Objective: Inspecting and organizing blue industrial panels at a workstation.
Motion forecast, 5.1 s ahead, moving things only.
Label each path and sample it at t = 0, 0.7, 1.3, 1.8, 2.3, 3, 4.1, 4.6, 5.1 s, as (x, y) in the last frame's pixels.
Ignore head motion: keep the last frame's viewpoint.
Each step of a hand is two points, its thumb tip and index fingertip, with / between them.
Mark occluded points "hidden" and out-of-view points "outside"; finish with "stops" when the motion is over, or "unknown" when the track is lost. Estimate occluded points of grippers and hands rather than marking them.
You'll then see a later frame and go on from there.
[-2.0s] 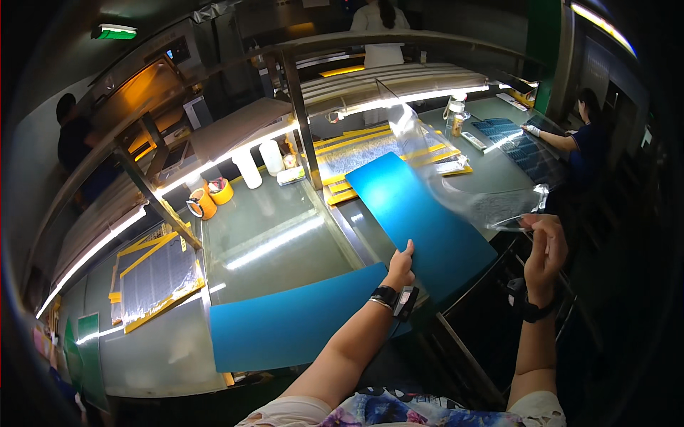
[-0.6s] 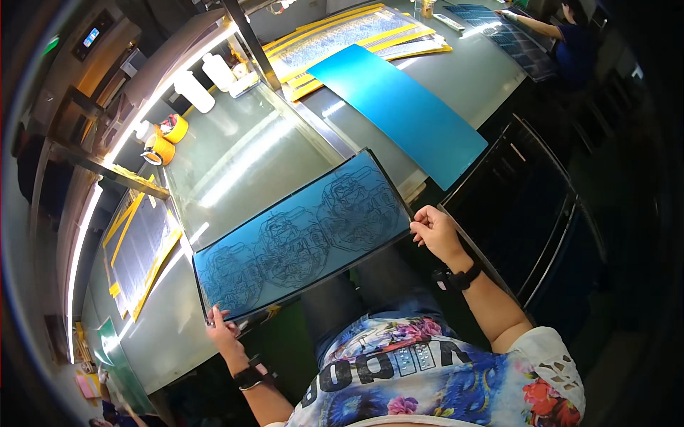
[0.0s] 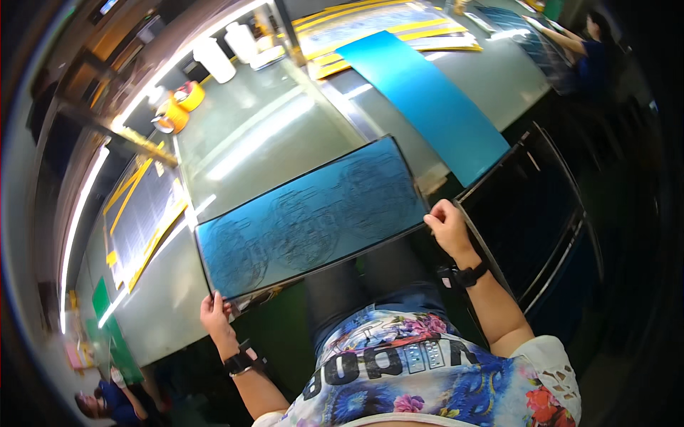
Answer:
plain blue panel: (310, 221) (310, 221) (310, 221) (310, 221) (310, 221) (310, 221) (329, 46) outside hidden
clear film with black line pattern: (310, 221) (311, 219) (303, 212) (314, 200) (319, 212) (312, 226) (330, 49) outside hidden
left hand: (216, 292)/(216, 292) (235, 292)/(230, 289) (250, 280)/(244, 260) (255, 246)/(238, 236) (239, 227)/(218, 221) (227, 231)/(205, 223) (263, 262)/(273, 182) (315, 261)/(288, 230) (309, 269)/(283, 238)
right hand: (427, 217)/(433, 217) (445, 202)/(451, 205) (412, 149)/(405, 133) (404, 131)/(396, 115) (412, 154)/(402, 128) (432, 232)/(429, 200) (494, 181)/(479, 173) outside (477, 97)/(490, 96)

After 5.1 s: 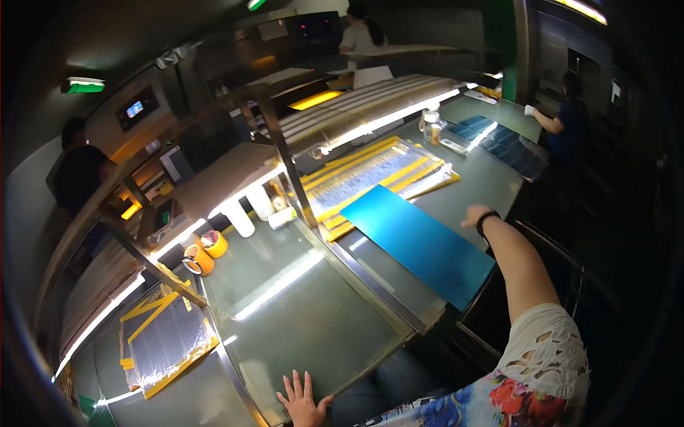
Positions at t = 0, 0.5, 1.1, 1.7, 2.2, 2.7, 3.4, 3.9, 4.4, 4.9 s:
plain blue panel: (419, 243) (425, 285) (539, 255) (535, 280) (529, 274) (526, 273) (522, 274) hidden hidden hidden
left hand: (333, 399)/(308, 375) (326, 398)/(305, 372) (319, 396)/(299, 372) (322, 400)/(299, 375) (321, 402)/(300, 376) (321, 402)/(300, 376) (321, 402)/(300, 376) (323, 403)/(300, 377) (334, 400)/(309, 378) (257, 409)/(233, 402)
right hand: (461, 226)/(472, 219) (466, 322)/(460, 325) (529, 318)/(526, 319) (523, 311)/(526, 312) (519, 306)/(523, 306) (519, 302)/(522, 304) (513, 293)/(518, 296) (501, 288)/(512, 276) (444, 255)/(443, 251) (280, 227)/(280, 213)

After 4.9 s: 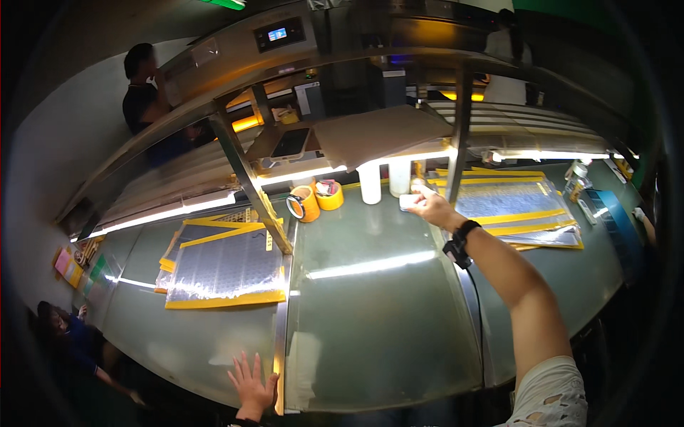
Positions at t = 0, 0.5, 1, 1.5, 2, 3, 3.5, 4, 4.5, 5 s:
white thermos bottle: (370, 186) (374, 191) (345, 314) (299, 425) outside outside outside hidden hidden hidden
white thermos cap: (369, 169) (371, 174) (340, 289) (300, 415) outside outside outside outside hidden hidden
left hand: (277, 377)/(256, 358) (275, 384)/(257, 364) (285, 378)/(252, 354) (335, 417)/(308, 397) outside outside outside unknown
right hand: (410, 208)/(415, 193) (364, 175)/(370, 166) (346, 316)/(334, 278) (293, 419)/(290, 395) outside outside outside/(347, 407) outside/(351, 408) outside/(347, 409) outside/(347, 405)

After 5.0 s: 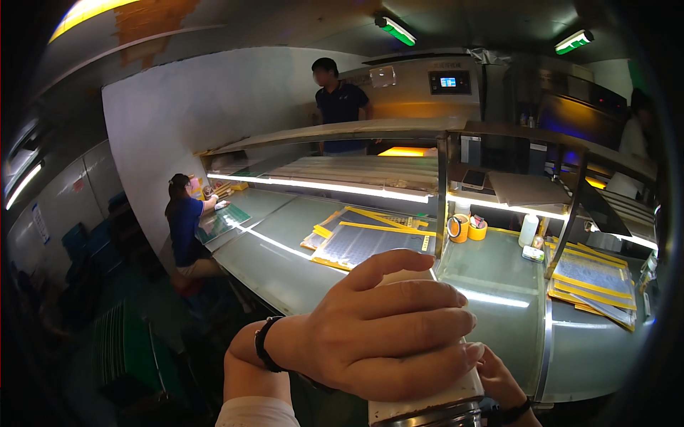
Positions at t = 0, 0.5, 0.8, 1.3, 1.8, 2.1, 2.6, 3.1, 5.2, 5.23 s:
white thermos bottle: (422, 358) (430, 355) (430, 373) (428, 385) (421, 401) (429, 365) (425, 356) (425, 371) (495, 225) (495, 225)
white thermos cap: hidden hidden (494, 349) (491, 326) (453, 355) (463, 335) (469, 332) (475, 342) (500, 210) (500, 210)
left hand: (449, 368)/(469, 350) (462, 360)/(490, 343) (460, 370)/(488, 348) (442, 401)/(453, 348) (441, 402)/(459, 372) (453, 367)/(443, 337) (454, 367)/(444, 337) (452, 382)/(463, 352) (344, 335)/(332, 301) (345, 334)/(332, 301)
right hand: (463, 376)/(465, 347) (469, 377)/(476, 343) (485, 376)/(497, 330) (491, 378)/(492, 321) (442, 387)/(432, 350) (445, 357)/(465, 320) (440, 359)/(458, 321) (447, 366)/(447, 334) (609, 252)/(597, 255) (624, 250)/(611, 251)

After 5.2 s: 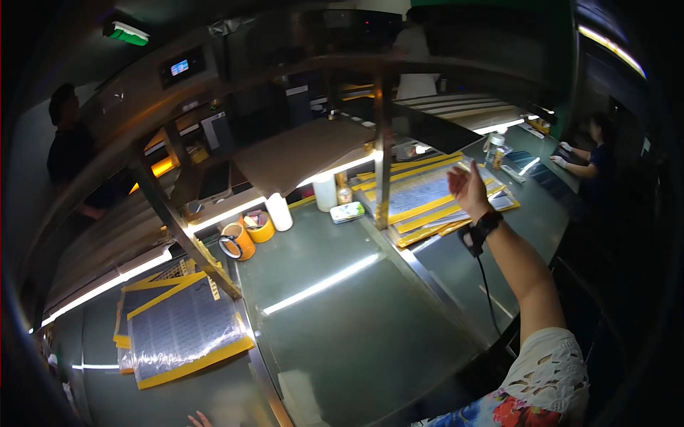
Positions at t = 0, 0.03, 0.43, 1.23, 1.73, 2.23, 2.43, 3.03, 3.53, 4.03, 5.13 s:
plain blue panel: (430, 128) (430, 128) (449, 142) (491, 268) (486, 268) (486, 268) (486, 268) (486, 268) (486, 268) (486, 268) (497, 279)
clear film with dense black pattern: (430, 128) (430, 128) (449, 142) (491, 268) (486, 268) (486, 268) (486, 268) (486, 268) (486, 268) (486, 268) (494, 278)
plain blue panel: hidden hidden hidden hidden hidden (565, 328) (589, 315) (597, 267) (451, 308) (369, 355) (379, 368)
left hand: outside/(198, 411) outside/(197, 411) (233, 426)/(196, 410) (254, 409)/(217, 386) (356, 407)/(329, 383) (367, 411)/(334, 384) (363, 409)/(337, 385) (368, 411)/(338, 384) (375, 335)/(373, 333) (307, 333)/(301, 353) (398, 345)/(396, 307)
right hand: (456, 163)/(439, 172) (478, 152)/(457, 161) (477, 171)/(472, 168) (509, 319)/(501, 328) (546, 337)/(542, 340) (569, 323)/(569, 323) (597, 322)/(595, 324) (601, 304)/(597, 290) (471, 372)/(466, 361) (513, 322)/(513, 324) (558, 302)/(554, 297)

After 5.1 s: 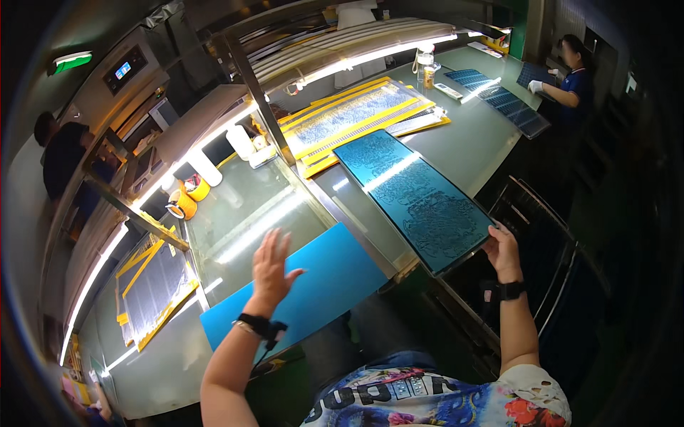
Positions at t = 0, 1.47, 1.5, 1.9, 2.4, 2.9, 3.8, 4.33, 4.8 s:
plain blue panel: (415, 201) (398, 178) (403, 181) (397, 201) (385, 197) (376, 186) stops
clear film with dense black pattern: (415, 201) (395, 178) (401, 180) (396, 196) (409, 101) (353, 229) (291, 305) stops
left hand: (303, 272)/(287, 236) (376, 181)/(414, 177) (372, 187)/(409, 182) (363, 205)/(393, 209) (361, 203)/(370, 203) (252, 254)/(280, 241) (218, 377)/(220, 376) (216, 374)/(217, 372) (222, 375)/(223, 376)
right hand: (492, 227)/(486, 220) (448, 248)/(445, 234) (439, 252)/(436, 236) (423, 254)/(420, 248) (491, 176)/(486, 162) (436, 248)/(437, 241) (387, 279)/(392, 274) stops

